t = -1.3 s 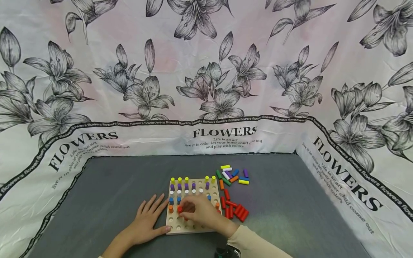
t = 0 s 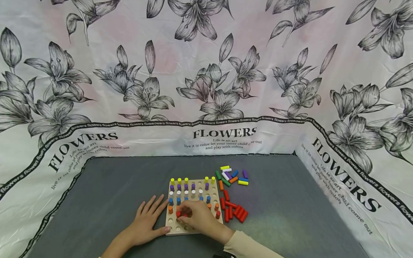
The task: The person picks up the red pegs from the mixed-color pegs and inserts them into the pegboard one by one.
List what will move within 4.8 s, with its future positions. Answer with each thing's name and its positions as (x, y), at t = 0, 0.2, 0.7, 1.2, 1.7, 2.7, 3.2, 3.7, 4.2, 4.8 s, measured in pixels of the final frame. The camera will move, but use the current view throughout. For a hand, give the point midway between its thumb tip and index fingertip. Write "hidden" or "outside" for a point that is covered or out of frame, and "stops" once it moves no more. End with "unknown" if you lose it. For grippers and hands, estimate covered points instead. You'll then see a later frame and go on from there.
right hand: (181, 215) (181, 215) (181, 216) (181, 216) (180, 215) (188, 210) (197, 204) (213, 195) (227, 197) (232, 200)

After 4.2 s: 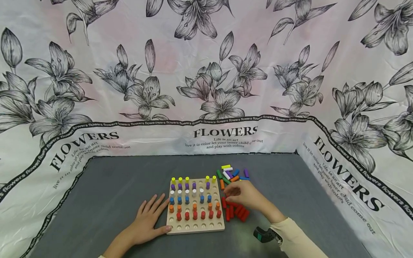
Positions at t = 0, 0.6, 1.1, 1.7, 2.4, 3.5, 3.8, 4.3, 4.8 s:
red wooden peg: (231, 203) (231, 203) (231, 203) (230, 203) hidden (227, 198) (225, 197) (220, 196) (213, 196)

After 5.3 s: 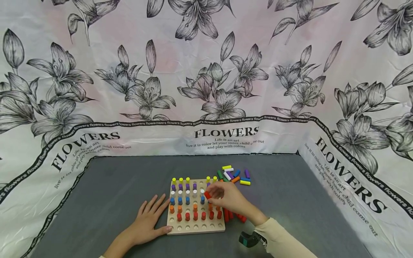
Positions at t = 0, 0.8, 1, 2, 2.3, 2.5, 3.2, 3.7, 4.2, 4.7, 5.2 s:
red wooden peg: (208, 195) (199, 196) (196, 197) (183, 202) (180, 203) (180, 203) (173, 208) (172, 211) (172, 212) stops
right hand: (210, 195) (202, 197) (199, 198) (186, 203) (183, 203) (182, 204) (176, 209) (175, 211) (175, 213) (175, 214) (174, 216)

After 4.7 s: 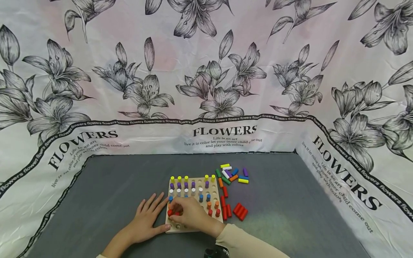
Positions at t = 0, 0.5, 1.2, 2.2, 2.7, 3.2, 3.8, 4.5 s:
right hand: (173, 212) (173, 214) (172, 214) (173, 214) (174, 213) (178, 209) (189, 206) (211, 191)

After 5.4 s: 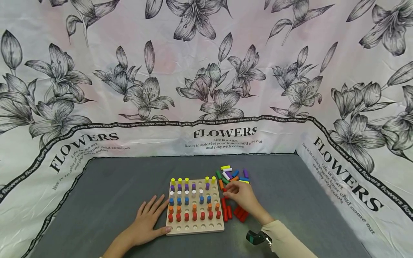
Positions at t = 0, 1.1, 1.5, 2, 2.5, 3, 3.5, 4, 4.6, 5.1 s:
red wooden peg: (225, 191) (224, 192) (225, 192) (227, 192) (228, 192) (228, 192) (225, 203) (224, 213) (222, 219) (221, 220)
right hand: (227, 191) (227, 191) (227, 191) (229, 191) (230, 191) (229, 192) (227, 203) (225, 213) (222, 219) (222, 220)

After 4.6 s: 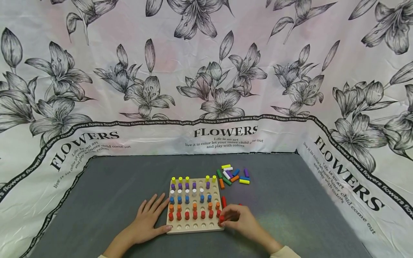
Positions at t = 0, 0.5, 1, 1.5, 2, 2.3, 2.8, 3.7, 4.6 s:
right hand: (223, 218) (223, 219) (222, 219) (222, 219) (222, 218) (222, 218) (223, 218) (224, 214) (227, 198)

